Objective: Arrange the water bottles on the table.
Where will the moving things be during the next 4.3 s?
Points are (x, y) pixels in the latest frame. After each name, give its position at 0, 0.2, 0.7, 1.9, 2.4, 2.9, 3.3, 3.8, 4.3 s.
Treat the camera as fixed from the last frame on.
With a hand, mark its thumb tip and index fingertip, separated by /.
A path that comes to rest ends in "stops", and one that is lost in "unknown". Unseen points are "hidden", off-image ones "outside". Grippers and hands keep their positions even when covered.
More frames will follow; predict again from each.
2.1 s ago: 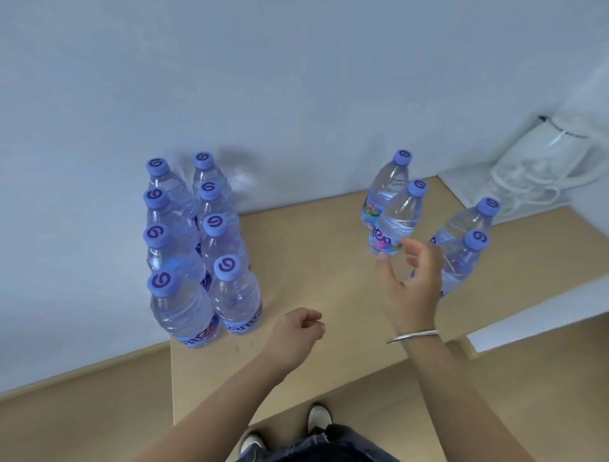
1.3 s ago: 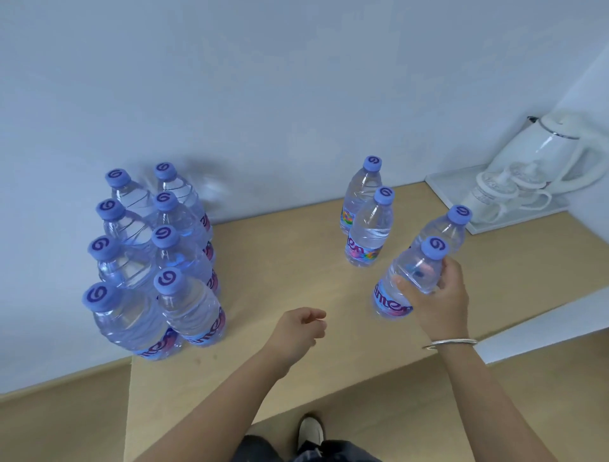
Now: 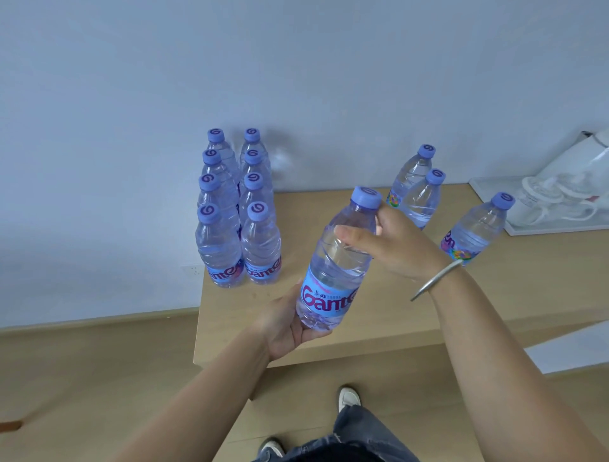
clear water bottle with blue cap: (339, 262) (353, 245) (368, 203) (290, 169) (287, 168) stops
left hand: (309, 283)/(333, 299) (328, 274)/(351, 289) (331, 255)/(339, 254) (298, 214)/(291, 205) (299, 209)/(293, 197) (298, 208)/(280, 202) (317, 205)/(300, 199) (348, 211)/(330, 203) (351, 204)/(342, 195)
right hand: (334, 231)/(332, 225) (356, 231)/(344, 202) (356, 206)/(355, 176) (287, 173)/(292, 152) (287, 168)/(282, 148) (288, 169)/(289, 149) (329, 169)/(331, 155) (406, 166)/(427, 158) (407, 156)/(429, 149)

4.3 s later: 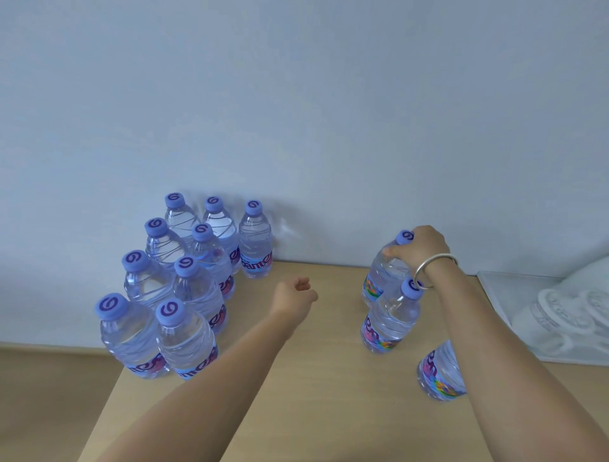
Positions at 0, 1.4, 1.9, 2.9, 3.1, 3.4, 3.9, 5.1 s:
clear water bottle with blue cap: (387, 269) (310, 232) (290, 243) (263, 275) (257, 271) (252, 265) (248, 264) (246, 264)
left hand: (315, 296)/(309, 281) (282, 282)/(289, 278) (259, 281)/(275, 284) (259, 318)/(255, 301) (255, 320)/(252, 301) (258, 316)/(248, 304) (254, 312)/(256, 300) (314, 335)/(312, 314)
right hand: (388, 249)/(412, 248) (295, 216)/(314, 191) (278, 242)/(277, 214) (258, 279)/(267, 248) (254, 276)/(262, 247) (248, 275)/(249, 244) (246, 272)/(247, 243) (374, 302)/(401, 290)

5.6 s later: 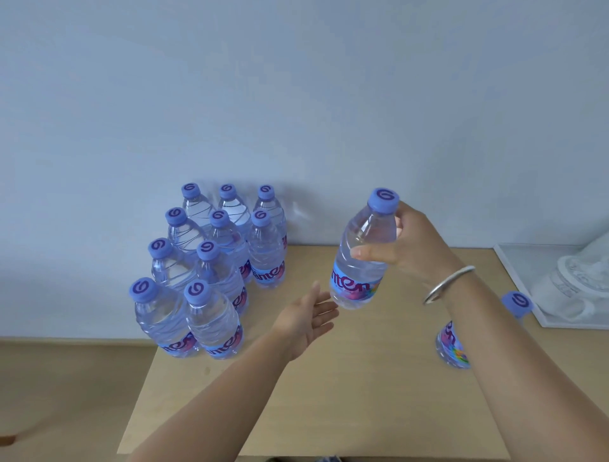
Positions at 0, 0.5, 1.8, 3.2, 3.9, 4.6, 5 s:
clear water bottle with blue cap: (363, 251) (335, 247) (287, 273) (261, 280) stops
clear water bottle with blue cap: (459, 341) (459, 341) (459, 341) (459, 341) (459, 341) (459, 341) (495, 320)
left hand: (318, 284)/(334, 295) (309, 276)/(330, 285) (302, 335)/(292, 304) (273, 332)/(265, 316) (309, 332)/(297, 313) (401, 336)/(391, 304) (395, 340)/(387, 312)
right hand: (353, 250)/(359, 222) (325, 247)/(326, 210) (275, 278)/(277, 241) (253, 290)/(257, 257) (277, 281)/(290, 244) (470, 303)/(530, 293) (463, 308)/(486, 297)

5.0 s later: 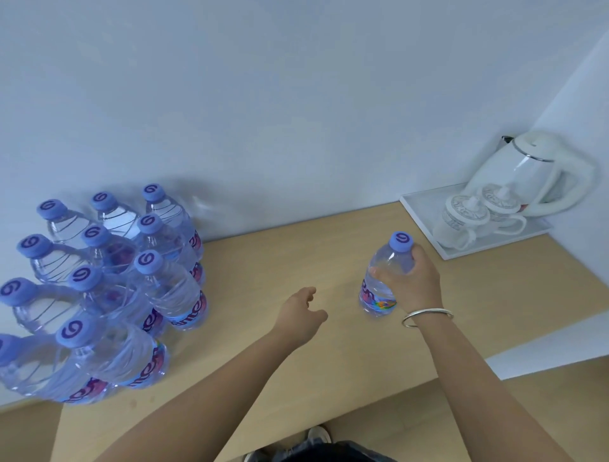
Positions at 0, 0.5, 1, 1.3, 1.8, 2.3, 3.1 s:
clear water bottle with blue cap: (386, 275) (300, 262) (247, 261) (226, 273) (180, 315) (163, 337) (158, 342)
left hand: (323, 310)/(313, 286) (275, 283)/(304, 295) (219, 293)/(252, 297) (196, 306)/(225, 303) (185, 365)/(198, 336) (186, 385)/(179, 358) (177, 388)/(176, 364)
right hand: (372, 265)/(390, 250) (302, 265)/(293, 221) (225, 250)/(236, 226) (206, 269)/(222, 245) (168, 325)/(179, 289) (148, 355)/(159, 307) (147, 357)/(160, 307)

